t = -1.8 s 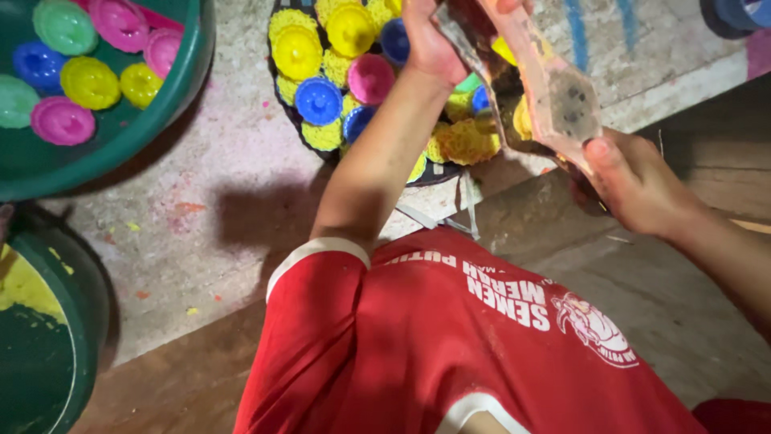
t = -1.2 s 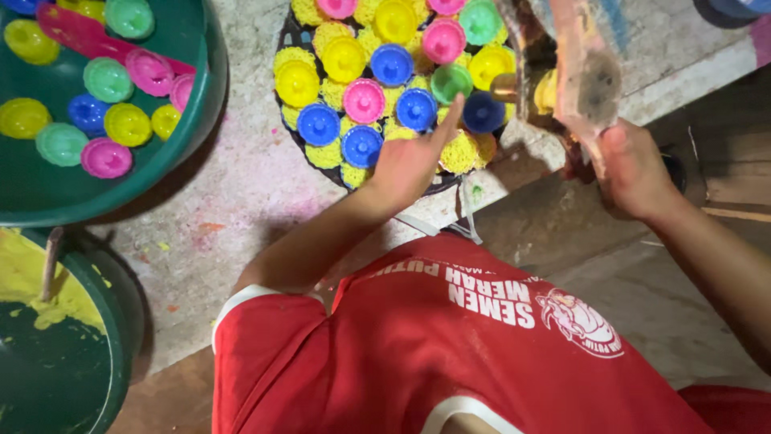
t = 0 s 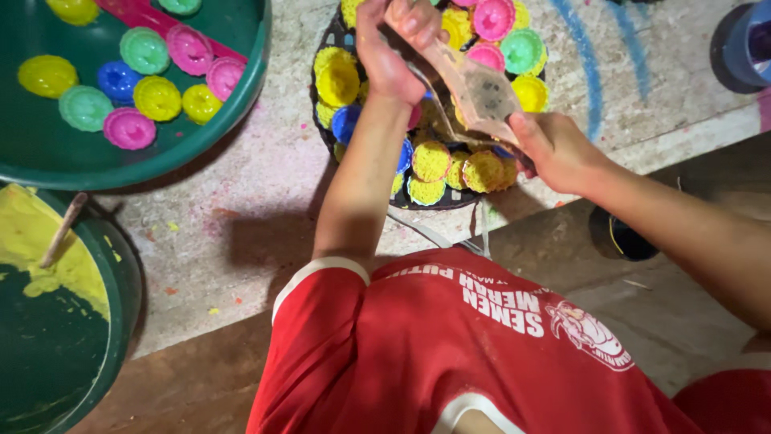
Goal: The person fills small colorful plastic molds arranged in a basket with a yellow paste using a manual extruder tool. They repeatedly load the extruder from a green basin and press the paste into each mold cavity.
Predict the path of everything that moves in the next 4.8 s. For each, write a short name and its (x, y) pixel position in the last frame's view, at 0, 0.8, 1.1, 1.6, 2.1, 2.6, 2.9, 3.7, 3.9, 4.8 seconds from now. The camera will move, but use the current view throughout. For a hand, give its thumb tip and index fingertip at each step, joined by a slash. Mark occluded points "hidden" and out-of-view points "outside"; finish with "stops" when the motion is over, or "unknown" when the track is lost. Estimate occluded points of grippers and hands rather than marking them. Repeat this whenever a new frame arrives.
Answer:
metal hand-press dough extruder: (476, 102) (486, 83) (494, 74) (522, 56) (406, 332) outside outside outside outside outside
wooden spatula stick: (64, 229) (64, 229) (64, 229) (64, 229) (64, 229) (64, 229) (64, 229) (66, 241) (103, 254) (32, 367)
left hand: outside/(395, 25) outside/(409, 11) outside (431, 123)/(436, 79) (417, 256)/(428, 213) outside outside outside outside outside
right hand: (515, 116)/(517, 158) (537, 97)/(538, 142) (537, 92)/(537, 119) (561, 96)/(554, 120) (522, 386)/(531, 263) outside outside outside/(7, 379) (30, 401)/(31, 382) outside

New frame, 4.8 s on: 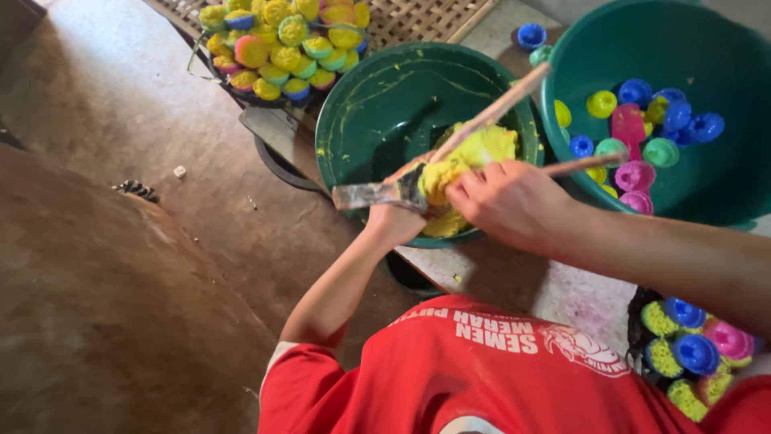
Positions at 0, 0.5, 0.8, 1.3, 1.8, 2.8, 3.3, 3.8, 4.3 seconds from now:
metal hand-press dough extruder: (424, 178) (424, 190) (427, 179) (419, 177) (395, 143) (399, 115) (583, 282) (719, 325) (759, 354)
wooden spatula stick: (548, 172) (548, 200) (586, 180) (594, 169) (484, 147) (521, 171) stops
left hand: (445, 199)/(438, 150) (428, 200)/(433, 156) (426, 199)/(427, 152) (430, 185)/(427, 144) (405, 138)/(397, 113) (419, 162)/(420, 128) (548, 301)/(576, 268) (679, 366)/(723, 357) (712, 231)/outside
right hand: (478, 192)/(476, 184) (482, 208)/(483, 201) (512, 199)/(514, 194) (558, 191)/(559, 191) (513, 183)/(496, 146) (513, 174)/(507, 126) (693, 354)/(737, 309) outside outside/(724, 410)

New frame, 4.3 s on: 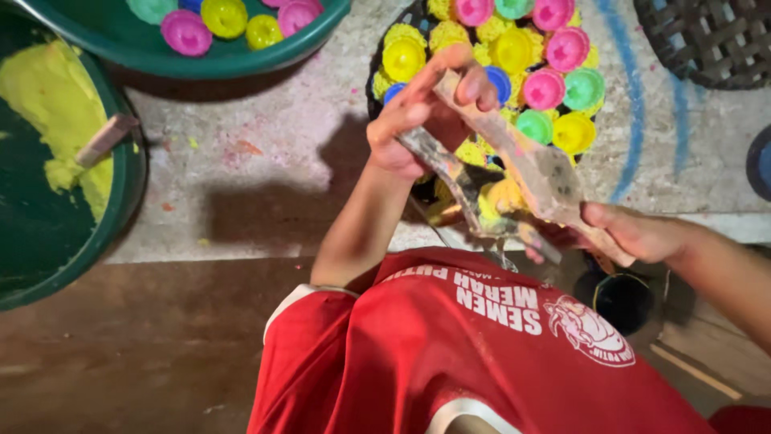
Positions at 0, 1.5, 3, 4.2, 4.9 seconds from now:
metal hand-press dough extruder: (518, 187) (467, 114) (544, 96) (498, 71) (489, 65)
left hand: (405, 109)/(461, 55) (348, 6)/(379, 21) (396, 168)/(403, 154) outside/(405, 3) outside
right hand: (590, 202)/(526, 221) (517, 142)/(506, 166) (598, 152)/(541, 143) (541, 86)/(544, 113) (532, 81)/(536, 118)

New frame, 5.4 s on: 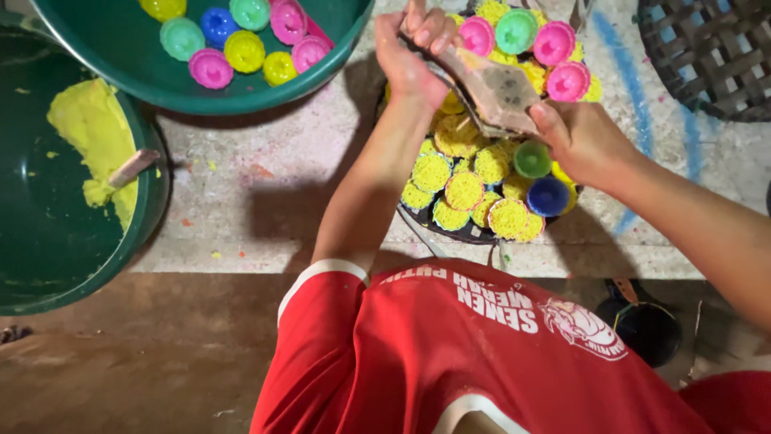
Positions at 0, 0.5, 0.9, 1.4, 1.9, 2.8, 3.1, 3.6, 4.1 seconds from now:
metal hand-press dough extruder: (496, 94) (508, 93) (516, 107) outside outside outside outside outside outside
wooden spatula stick: (130, 170) (130, 170) (130, 170) (130, 170) (130, 170) (137, 201) (167, 254) (129, 276) (126, 301)
left hand: (395, 4)/(407, 27) (437, 125)/(442, 85) (446, 178)/(445, 118) outside outside outside outside outside (38, 408)/outside
right hand: (529, 109)/(537, 135) (544, 124)/(541, 146) (545, 198)/(541, 158) outside outside (69, 286)/(75, 268) (119, 311)/(87, 307) (71, 376)/(49, 357) outside

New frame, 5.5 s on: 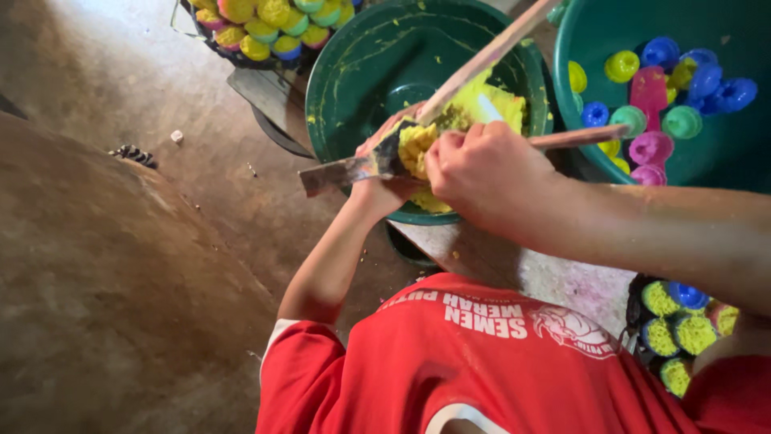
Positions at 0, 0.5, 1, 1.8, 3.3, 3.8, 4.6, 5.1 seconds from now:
metal hand-press dough extruder: (410, 145) (388, 132) (337, 108) (332, 71) outside outside outside outside
wooden spatula stick: (536, 143) (572, 112) (435, 107) (482, 154) (572, 107) stops
left hand: (432, 163)/(421, 110) (402, 141)/(393, 97) (359, 97)/(331, 66) (358, 89)/(347, 70) outside outside outside outside
right hand: (449, 152)/(450, 136) (493, 146)/(484, 127) (460, 142)/(430, 96) (488, 174)/(476, 148) outside outside outside outside

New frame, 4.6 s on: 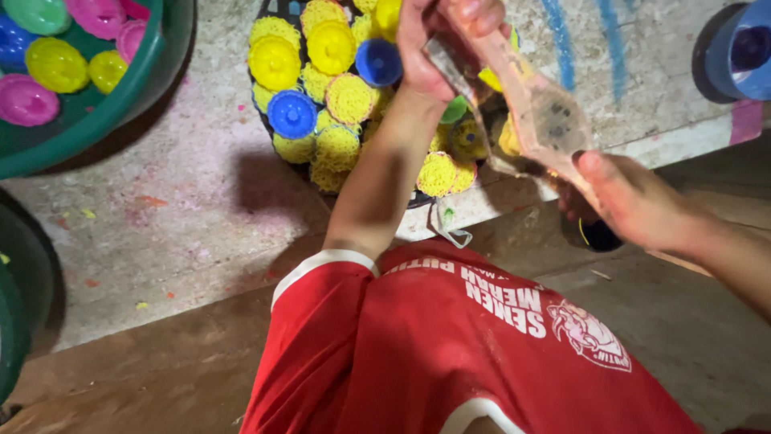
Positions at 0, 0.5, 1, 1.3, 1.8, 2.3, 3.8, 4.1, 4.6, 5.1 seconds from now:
metal hand-press dough extruder: (530, 123) (542, 112) (560, 90) (581, 75) (543, 77) (503, 44) (506, 20) (504, 27) (593, 42) outside
left hand: outside/(452, 9) outside/(468, 2) unknown
right hand: (586, 157)/(556, 188) (586, 147)/(563, 186) (620, 130)/(574, 164) (632, 125)/(581, 143) (623, 103)/(560, 136) (561, 51)/(558, 117) (561, 29)/(556, 86) (558, 52)/(546, 97) (627, 114)/(573, 111) outside

